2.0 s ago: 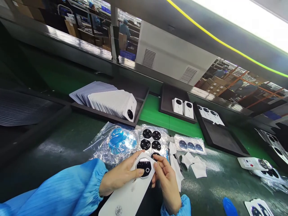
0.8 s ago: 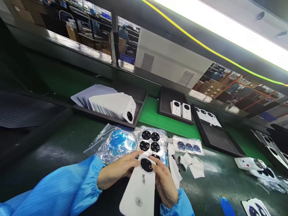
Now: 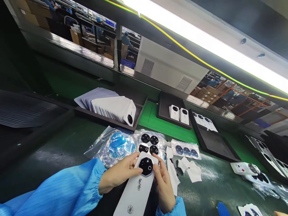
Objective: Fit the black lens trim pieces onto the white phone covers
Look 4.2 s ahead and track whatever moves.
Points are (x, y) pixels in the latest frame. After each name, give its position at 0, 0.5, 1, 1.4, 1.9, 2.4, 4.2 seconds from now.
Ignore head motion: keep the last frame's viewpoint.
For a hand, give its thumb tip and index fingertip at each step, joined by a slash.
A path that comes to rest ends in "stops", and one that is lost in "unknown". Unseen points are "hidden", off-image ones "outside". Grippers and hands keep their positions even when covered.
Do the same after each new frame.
white phone cover with black lens trim: (136, 187) (136, 185) (136, 185) (133, 186) (134, 188) (133, 190) (135, 150)
left hand: (148, 170)/(148, 157) (146, 172)/(148, 161) (148, 165)/(148, 160) (148, 156)/(147, 160) (146, 157)/(145, 161) (146, 160)/(140, 164) (132, 133)/(131, 134)
right hand: (152, 164)/(150, 156) (143, 170)/(142, 161) (150, 165)/(142, 164) (149, 167)/(144, 165) (149, 167)/(145, 163) (146, 167)/(137, 169) (164, 166)/(157, 161)

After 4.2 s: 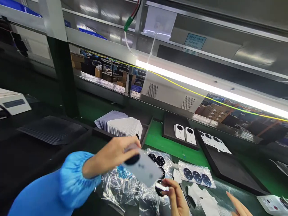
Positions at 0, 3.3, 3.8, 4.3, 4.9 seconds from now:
left hand: (139, 150)/(139, 151) (140, 123)/(140, 120) (126, 123)/(127, 117) (109, 196)/(112, 197) outside
right hand: (169, 186)/(162, 181) (133, 142)/(136, 137) (148, 195)/(149, 179) outside unknown

